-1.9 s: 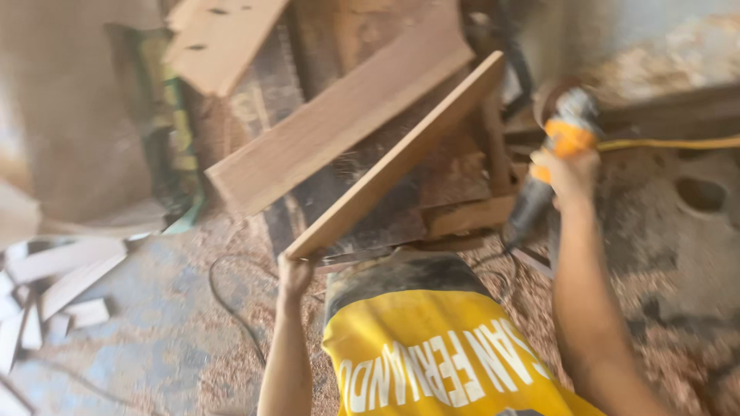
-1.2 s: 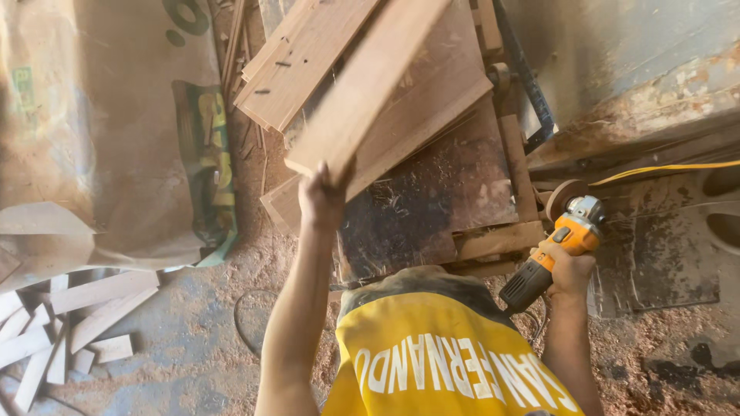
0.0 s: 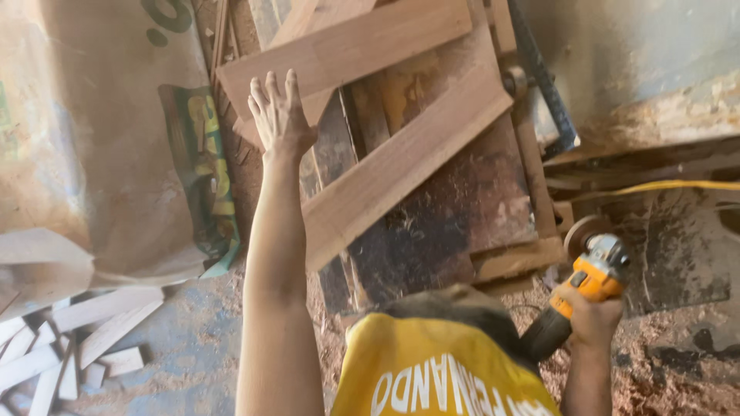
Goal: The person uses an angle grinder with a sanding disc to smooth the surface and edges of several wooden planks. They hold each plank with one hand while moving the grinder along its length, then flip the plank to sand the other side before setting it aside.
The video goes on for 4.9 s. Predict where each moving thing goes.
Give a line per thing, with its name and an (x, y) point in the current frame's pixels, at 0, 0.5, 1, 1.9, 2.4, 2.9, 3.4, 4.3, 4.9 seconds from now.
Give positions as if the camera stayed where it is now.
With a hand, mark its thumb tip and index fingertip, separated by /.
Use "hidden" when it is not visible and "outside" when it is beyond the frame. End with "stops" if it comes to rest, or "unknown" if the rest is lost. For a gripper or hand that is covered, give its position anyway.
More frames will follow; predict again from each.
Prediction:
orange angle grinder: (584, 289) (588, 276) (580, 272) (625, 296) (615, 300) (621, 316) (615, 312) (494, 261) (490, 264)
wooden plank: (347, 51) (349, 62) (344, 24) (280, 108) stops
wooden plank: (395, 164) (395, 164) (395, 164) (442, 191) (428, 246) (434, 244) (432, 235) (415, 240) (425, 231)
left hand: (312, 129)/(287, 71) (314, 125)/(276, 64) (342, 85)/(267, 55) (398, 251)/(387, 218) (382, 259)/(383, 253) (386, 268)/(387, 246) (399, 269)/(379, 224) (367, 259)/(346, 235) (375, 262)/(356, 239)
right hand: (565, 284)/(583, 267) (565, 275)/(583, 256) (557, 274)/(569, 263) (604, 306)/(624, 276) (603, 317)/(609, 280) (613, 331)/(608, 299) (605, 327)/(603, 300) (475, 278)/(485, 261) (473, 276)/(494, 261)

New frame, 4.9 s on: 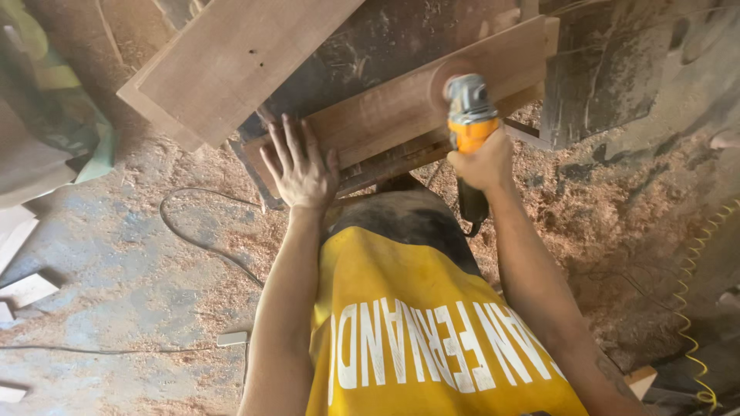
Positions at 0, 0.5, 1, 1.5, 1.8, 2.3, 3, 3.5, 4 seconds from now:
orange angle grinder: (472, 133) (539, 103) (446, 118) (407, 136) (493, 108) (536, 91) (423, 154) (503, 143) (490, 115)
wooden plank: (399, 106) (406, 114) (399, 117) (415, 96) (404, 110) (411, 109) (431, 92) (420, 92) (415, 83)
left hand: (331, 147)/(300, 119) (332, 150)/(303, 124) (333, 154)/(306, 127) (314, 154)/(305, 133) (317, 155)/(312, 135) (316, 154)/(313, 135) (335, 158)/(320, 125) (348, 156)/(332, 121) (351, 159)/(336, 119)
right hand: (452, 149)/(476, 127) (513, 110)/(528, 95) (430, 137)/(454, 110) (404, 162)/(421, 129) (476, 125)/(498, 104) (513, 95)/(531, 83) (420, 176)/(441, 146) (486, 156)/(516, 132) (475, 128)/(503, 110)

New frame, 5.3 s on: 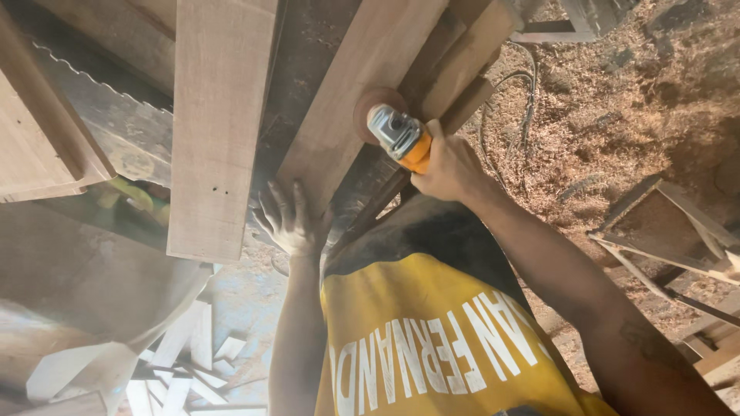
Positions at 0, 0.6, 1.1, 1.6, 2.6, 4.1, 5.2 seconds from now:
orange angle grinder: (410, 148) (416, 117) (479, 43) (422, 88) (429, 57) (459, 62) (439, 114)
wooden plank: (361, 83) (346, 95) (353, 94) (354, 86) (353, 85) (371, 82) (365, 77)
right hand: (416, 169)/(429, 131) (413, 143)/(436, 100) (466, 72)/(497, 15) (425, 110)/(441, 60) (434, 91)/(449, 37) (455, 92)/(469, 48) (441, 140)/(450, 99)

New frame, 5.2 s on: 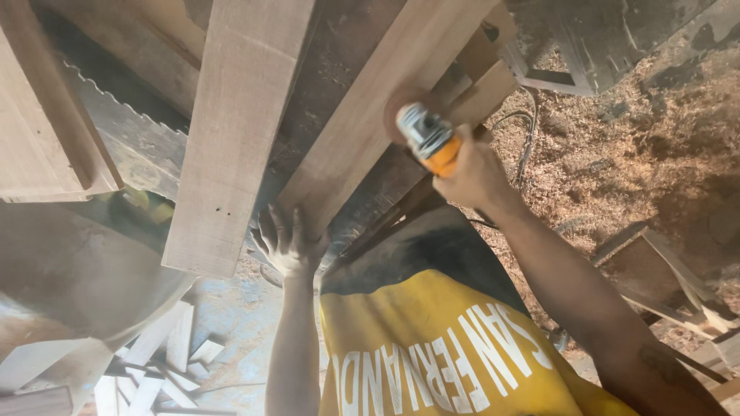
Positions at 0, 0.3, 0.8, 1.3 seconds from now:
orange angle grinder: (439, 153) (478, 102) (391, 182) (429, 119)
wooden plank: (370, 110) (360, 115) (346, 109) (333, 121)
left hand: (318, 221)/(296, 202) (321, 222)/(295, 204) (313, 230)/(278, 210) (314, 229)/(278, 211)
right hand: (440, 177)/(450, 139) (461, 119)/(492, 83) (398, 207)/(411, 168) (420, 143)/(462, 93)

